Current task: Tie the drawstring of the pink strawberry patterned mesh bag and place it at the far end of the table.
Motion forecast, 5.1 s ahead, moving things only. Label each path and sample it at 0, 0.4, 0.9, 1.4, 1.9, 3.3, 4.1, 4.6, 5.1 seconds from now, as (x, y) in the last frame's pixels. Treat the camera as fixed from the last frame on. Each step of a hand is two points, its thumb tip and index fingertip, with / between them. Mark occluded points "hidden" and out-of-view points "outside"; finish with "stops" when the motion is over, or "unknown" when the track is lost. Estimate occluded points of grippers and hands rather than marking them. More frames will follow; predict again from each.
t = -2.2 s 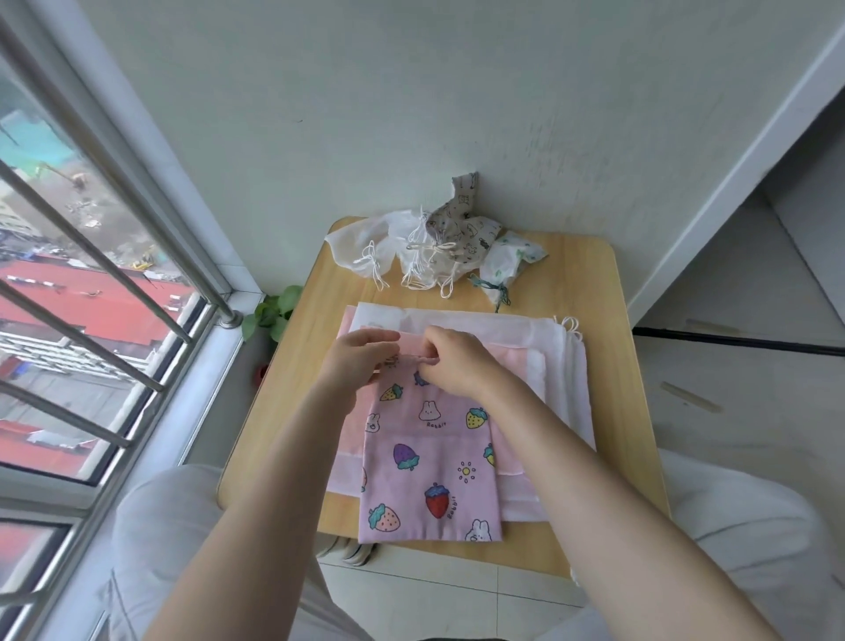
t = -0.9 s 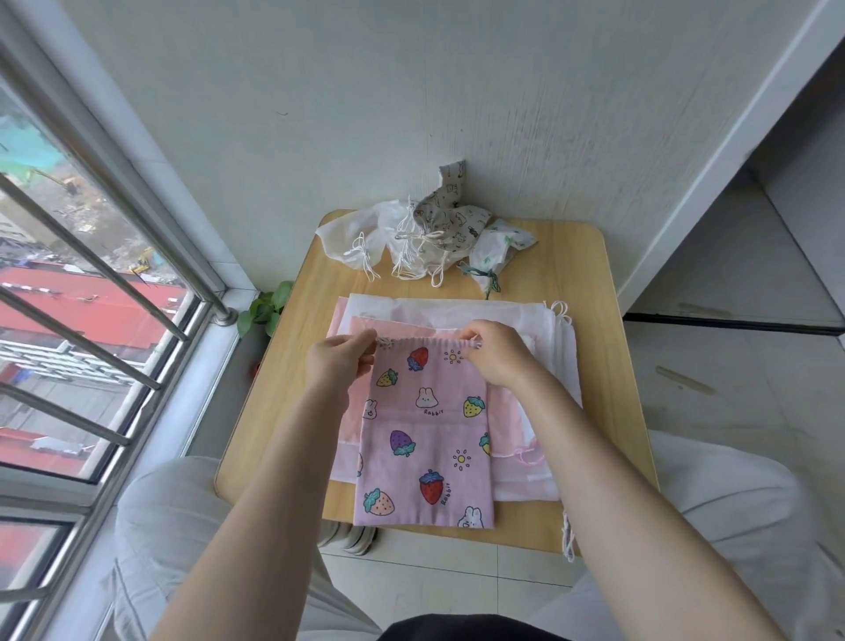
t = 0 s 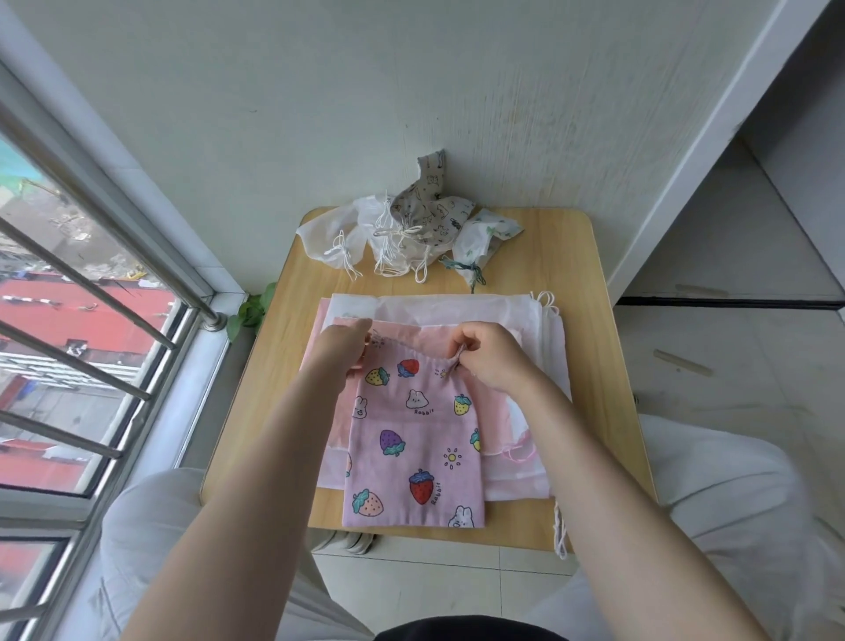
pink strawberry-patterned drawstring bag: (416, 434) (416, 432) (413, 435) (412, 450) (414, 455) stops
left hand: (367, 320)/(371, 340) (373, 329)/(364, 321) (321, 344)/(318, 339) (299, 356)/(315, 341) (380, 362)/(351, 385) (409, 347)/(410, 363) (423, 348)/(421, 381) (413, 340)/(412, 353) (413, 340)/(417, 359)
right hand: (477, 360)/(451, 357) (475, 340)/(460, 329) (493, 341)/(490, 358) (511, 315)/(518, 329) (452, 362)/(478, 373) (415, 390)/(423, 391) (401, 299)/(408, 279) (425, 355)/(435, 372) (415, 336)/(423, 358)

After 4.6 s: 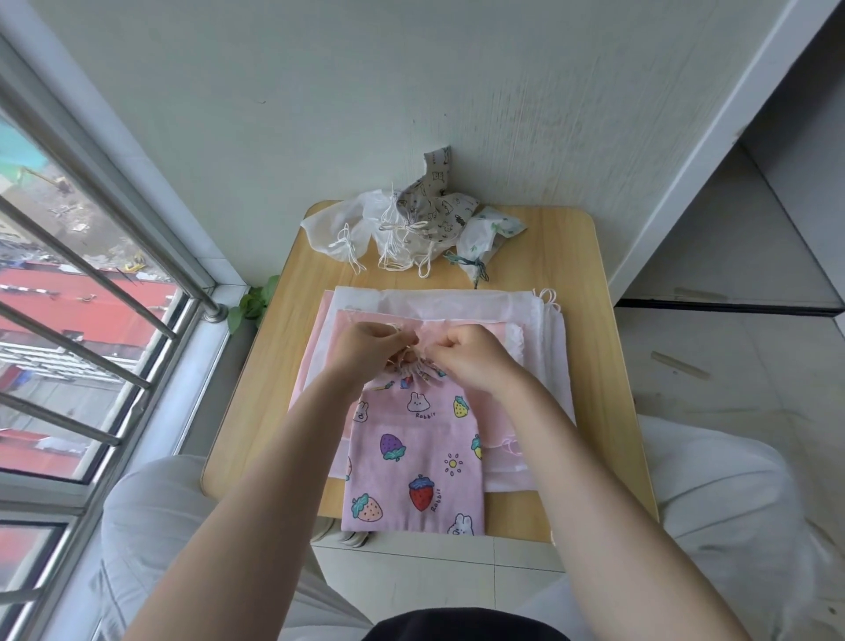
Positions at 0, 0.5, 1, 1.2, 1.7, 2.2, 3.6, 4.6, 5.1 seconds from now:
left hand: (416, 333)/(415, 346) (417, 332)/(419, 352) (412, 350)/(413, 342) (412, 353)/(417, 339) (410, 337)/(416, 331) (409, 329)/(405, 343) (407, 346)/(391, 367) (414, 337)/(424, 351) (411, 347)/(418, 366)
right hand: (428, 347)/(437, 364) (419, 329)/(426, 351) (424, 345)/(427, 362) (432, 344)/(416, 338) (416, 346)/(412, 340) (450, 316)/(459, 330) (438, 359)/(427, 357) (411, 306)/(403, 286) (423, 347)/(415, 345)

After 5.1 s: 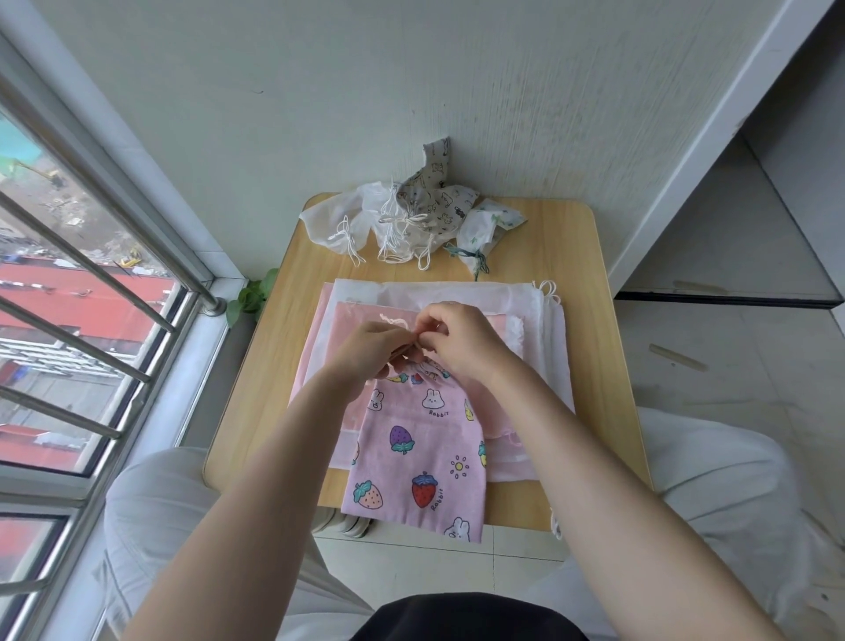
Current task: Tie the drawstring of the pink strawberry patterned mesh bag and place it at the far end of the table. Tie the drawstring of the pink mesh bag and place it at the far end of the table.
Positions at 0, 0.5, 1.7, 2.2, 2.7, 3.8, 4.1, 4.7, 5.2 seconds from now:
pink strawberry-patterned drawstring bag: (421, 447) (418, 439) (422, 440) (422, 437) (422, 439) (418, 435) (420, 434) (456, 315) (425, 199)
left hand: (412, 338)/(419, 358) (408, 337)/(408, 334) (419, 338)/(419, 348) (405, 338)/(396, 342) (407, 346)/(397, 343) (409, 334)/(400, 358) (412, 339)/(392, 348) (422, 237)/(403, 256) (402, 212)/(403, 227)
right hand: (423, 338)/(415, 337) (418, 345)/(420, 332) (423, 333)/(417, 330) (422, 332)/(416, 344) (421, 345)/(414, 350) (431, 329)/(441, 332) (448, 323)/(451, 323) (484, 264)/(486, 278) (445, 200)/(439, 192)

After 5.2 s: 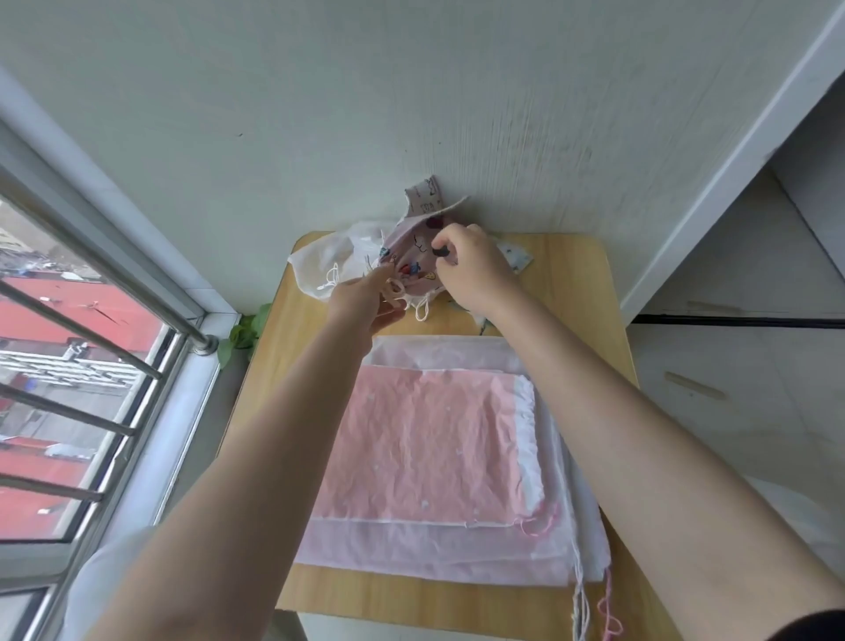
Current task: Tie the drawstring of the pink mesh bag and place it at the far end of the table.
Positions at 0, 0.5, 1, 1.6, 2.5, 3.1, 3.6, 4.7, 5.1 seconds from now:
plain pink mesh drawstring bag: (420, 444) (420, 444) (429, 489) (433, 528) (400, 556) (408, 544) (396, 559) (424, 532) (419, 533)
left hand: (395, 269)/(396, 285) (426, 386)/(436, 390) (448, 378)/(439, 388) (389, 411)/(378, 437) (372, 396)/(371, 414) (407, 416)/(384, 405) (396, 401)/(385, 398) (329, 417)/(309, 433) (348, 377)/(341, 374)
right hand: (443, 256)/(436, 246) (500, 373)/(489, 363) (481, 380)/(464, 372) (431, 382)/(411, 384) (410, 399)/(414, 387) (477, 367)/(486, 390) (451, 372)/(465, 377) (496, 368)/(506, 380) (468, 363)/(465, 362)

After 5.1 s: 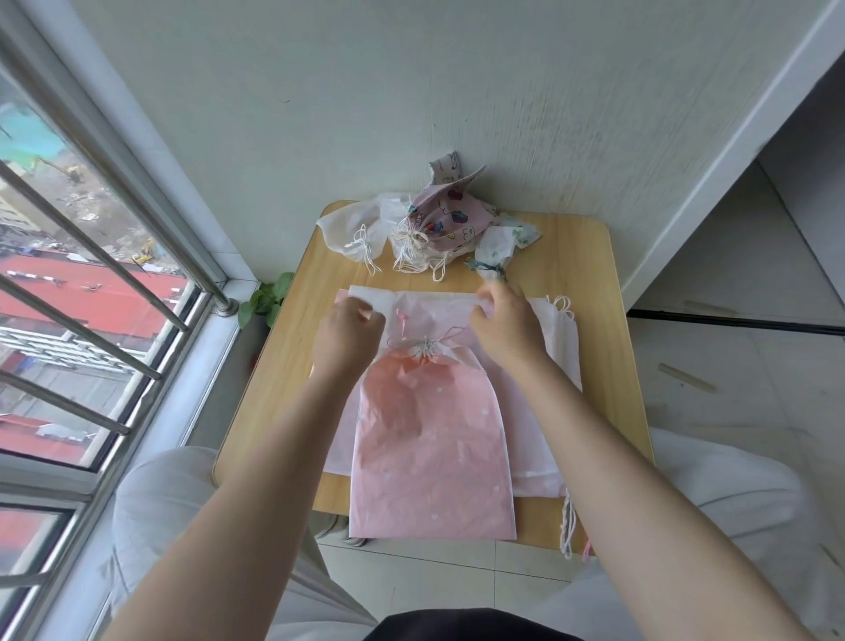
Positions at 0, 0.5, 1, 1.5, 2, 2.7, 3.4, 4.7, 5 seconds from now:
plain pink mesh drawstring bag: (432, 443) (436, 461) (436, 464) (439, 461) (447, 457) (426, 462) (432, 457) (445, 461) (432, 460)
left hand: (374, 314)/(366, 315) (415, 322)/(416, 331) (444, 344)/(450, 357) (429, 333)/(435, 342) (432, 348)/(441, 336) (431, 336)/(435, 327) (405, 327)/(411, 332) (415, 354)/(395, 375) (433, 330)/(437, 347)
right hand: (481, 307)/(478, 308) (435, 346)/(452, 360) (432, 301)/(423, 309) (441, 336)/(450, 354) (464, 337)/(451, 330) (446, 339)/(440, 337) (471, 304)/(486, 307) (447, 359)/(451, 356) (437, 354)/(447, 350)

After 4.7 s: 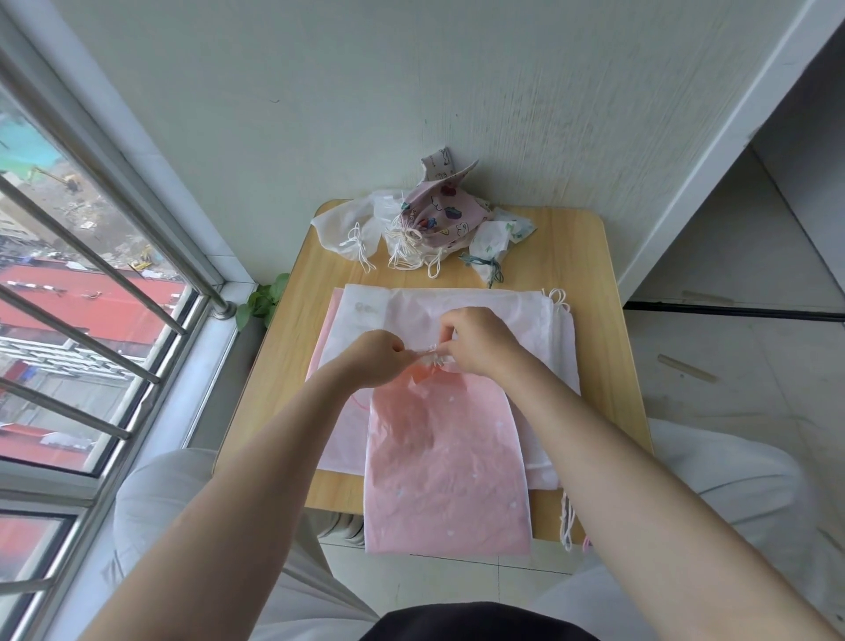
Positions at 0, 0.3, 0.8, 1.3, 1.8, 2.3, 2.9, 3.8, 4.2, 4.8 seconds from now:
plain pink mesh drawstring bag: (444, 456) (431, 455) (420, 460) (426, 454) (431, 458) (432, 471) (430, 461) (348, 384) (352, 370) (340, 364)
left hand: (411, 350)/(392, 371) (428, 325)/(432, 342) (426, 340)/(430, 355) (417, 332)/(424, 350) (418, 339)/(423, 338) (419, 335)/(422, 348) (424, 338)/(422, 344) (436, 343)/(431, 351) (420, 333)/(415, 345) (412, 328)/(416, 339)
right hand: (443, 354)/(447, 350) (433, 350)/(443, 345) (452, 330)/(456, 338) (424, 342)/(416, 332) (429, 346)/(434, 327) (431, 340)/(434, 334) (433, 346)/(437, 337) (439, 345)/(441, 348) (458, 333)/(463, 336) (417, 341)/(428, 346)

